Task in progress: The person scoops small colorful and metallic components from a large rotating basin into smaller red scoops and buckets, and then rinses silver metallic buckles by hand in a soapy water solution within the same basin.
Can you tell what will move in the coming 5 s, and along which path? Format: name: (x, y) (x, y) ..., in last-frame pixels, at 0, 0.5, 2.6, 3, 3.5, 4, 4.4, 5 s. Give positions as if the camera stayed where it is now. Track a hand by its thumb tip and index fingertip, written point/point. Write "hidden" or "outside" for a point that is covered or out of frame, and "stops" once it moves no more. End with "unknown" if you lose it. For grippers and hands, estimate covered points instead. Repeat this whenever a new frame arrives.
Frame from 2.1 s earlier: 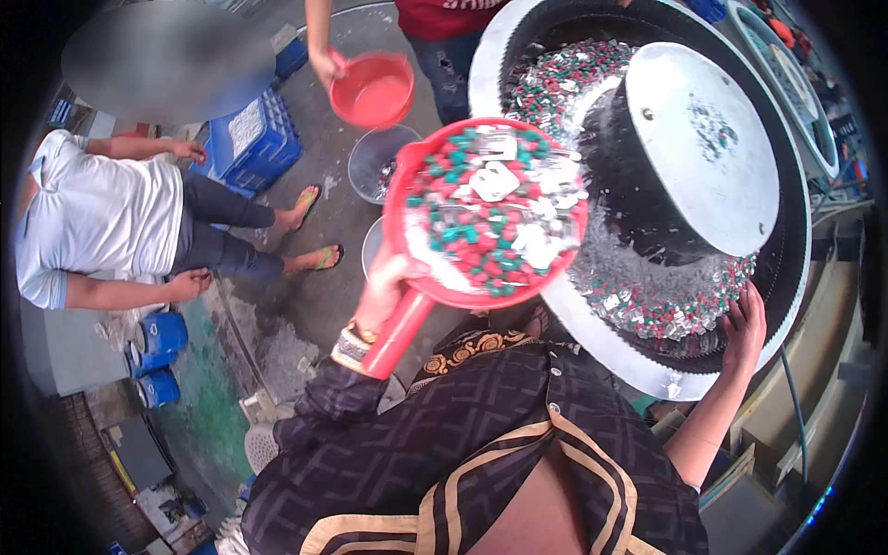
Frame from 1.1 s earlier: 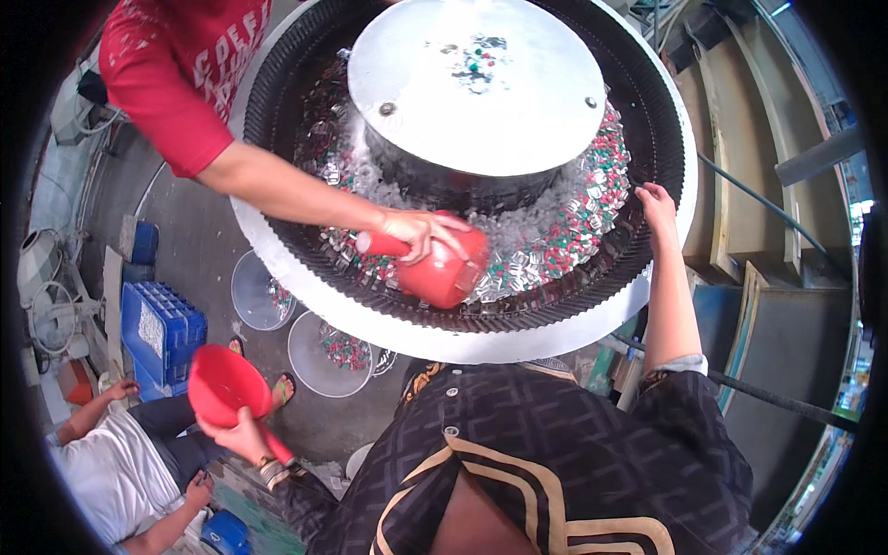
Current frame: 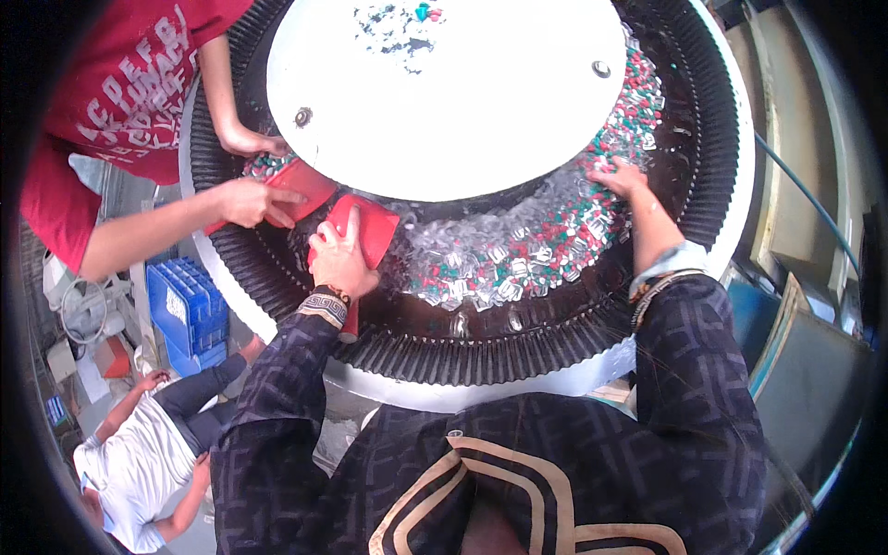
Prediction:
red plastic scoop: (361, 233) (430, 259) (322, 410) (309, 384) (287, 386) (245, 427) (345, 405) (664, 197)
left hand: (364, 276)/(353, 208) (438, 280)/(404, 226) (340, 472)/(326, 426) (310, 401)/(285, 402) (311, 391)/(270, 383) (271, 470)/(260, 431) (321, 496)/(279, 337) (654, 239)/(487, 130)
right hand: (588, 177)/(611, 158) (470, 241)/(478, 242) unknown

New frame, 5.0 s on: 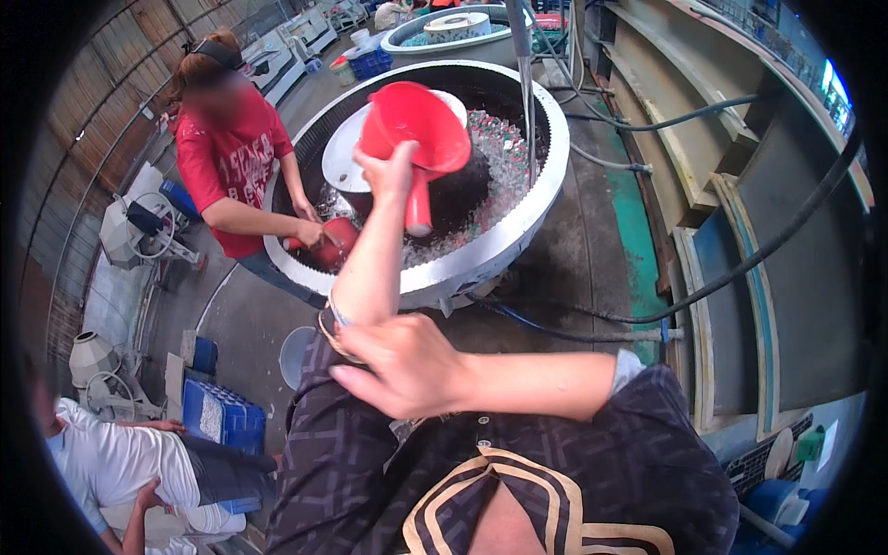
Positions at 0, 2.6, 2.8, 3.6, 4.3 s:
red plastic scoop: (415, 132) (272, 189) (297, 192) (309, 235) (367, 279)
left hand: (408, 139)/(356, 142) (279, 206)/(251, 185) (300, 214)/(291, 182) (306, 251)/(307, 220) (350, 284)/(347, 262)

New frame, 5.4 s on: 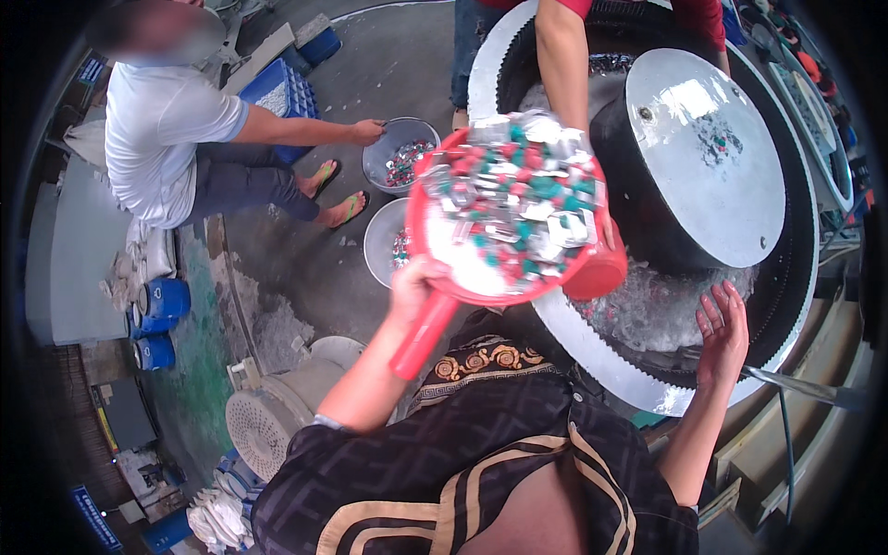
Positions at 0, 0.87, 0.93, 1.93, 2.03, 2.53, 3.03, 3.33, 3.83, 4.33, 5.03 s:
red plastic scoop: (505, 215) (353, 225) (353, 222) (571, 127) (574, 133) (574, 171) (591, 224) (596, 235) (581, 263) (545, 219) (571, 218)
left hand: (425, 272)/(449, 244) (365, 254)/(333, 223) (363, 253)/(336, 218) (537, 136)/(533, 72) (550, 144)/(559, 82) (549, 193)/(571, 147) (569, 243)/(587, 195) (574, 251)/(588, 202) (562, 239)/(574, 222) (530, 185)/(552, 174) unknown
right hand: (735, 300)/(728, 283) (696, 290)/(701, 282) (692, 293)/(698, 286) (693, 296)/(703, 300) (685, 295)/(697, 300) (649, 297)/(672, 304) (600, 283)/(616, 293) (570, 252)/(583, 268) (632, 295)/(637, 298) (638, 308)/(650, 299) (674, 371)/(688, 364)

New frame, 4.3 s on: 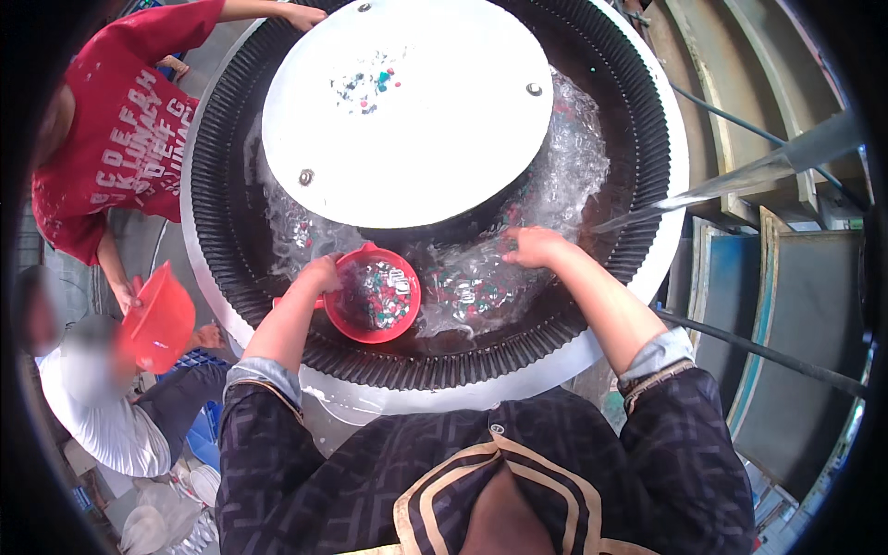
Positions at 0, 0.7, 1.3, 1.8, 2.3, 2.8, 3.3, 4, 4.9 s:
red plastic scoop: (372, 294) (366, 302) (366, 302) (366, 302) (366, 302) (366, 302) (366, 302) (376, 291) (321, 298)
orange-red plastic scoop: (157, 319) (157, 319) (157, 319) (157, 319) (157, 319) (157, 319) (157, 319) (157, 319) (329, 78)
right hand: (506, 260)/(510, 234) (588, 276)/(595, 252) (645, 323)/(662, 310) (673, 353)/(684, 347) (666, 300)/(682, 284) (624, 258)/(654, 236) (625, 262)/(656, 239) (614, 261)/(645, 233) (365, 78)/(391, 65)

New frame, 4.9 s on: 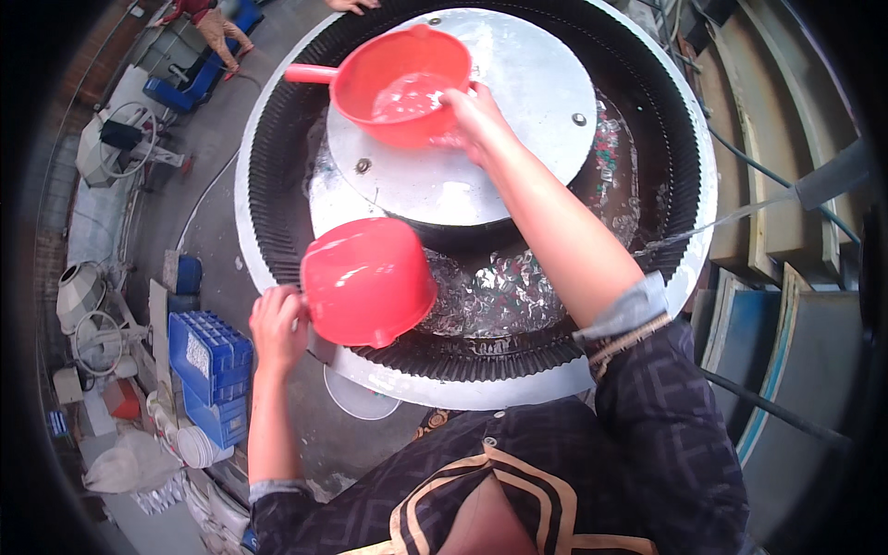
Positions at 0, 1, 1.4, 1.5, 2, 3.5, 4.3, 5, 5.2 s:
red plastic scoop: (366, 282) (505, 132) stops
orange-red plastic scoop: (404, 86) (389, 71) stops
handful of silver buckles: hidden hidden hidden hidden hidden hidden hidden (575, 297) (576, 275)
left hand: (301, 312)/(299, 307) (439, 297)/(441, 285) (429, 312)/(431, 290) (428, 307)/(434, 298) (450, 279)/(435, 271) (509, 279)/(490, 270) (508, 295)/(508, 286) (529, 274)/(530, 261) (511, 287)/(501, 279)
right hand: (438, 92)/(461, 84) (531, 289)/(520, 270) (495, 293)/(487, 283) (497, 293)/(495, 288) (471, 295)/(472, 279) (533, 273)/(530, 265) (584, 265)/(582, 261) (563, 286)/(564, 282) (564, 263)/(563, 258)

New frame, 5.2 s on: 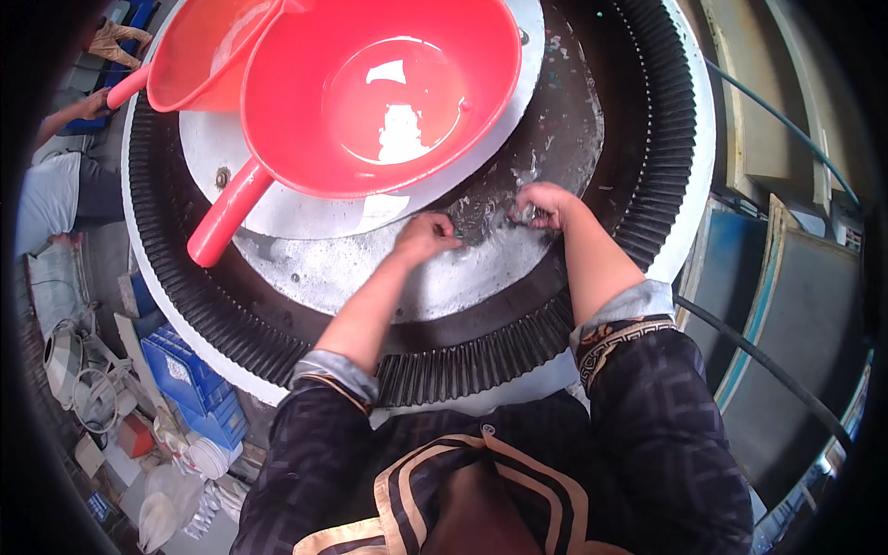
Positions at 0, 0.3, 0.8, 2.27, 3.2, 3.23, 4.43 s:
red plastic scoop: (382, 90) (382, 90) (382, 90) (356, 76) (359, 104) stops
handful of silver buckles: (531, 214) (502, 227) (474, 257) (379, 70) (420, 78) stops
left hand: (454, 247)/(442, 240) (417, 252)/(413, 243) (454, 285)/(459, 266) (451, 89)/(450, 95) (268, 313)/(271, 293) (271, 308)/(272, 286) (398, 296)/(401, 290)
right hand: (514, 211)/(512, 204) (494, 228)/(481, 217) (487, 262)/(474, 250) (441, 12)/outside (538, 180)/(540, 190) (524, 191)/(529, 196) (426, 294)/(435, 280)

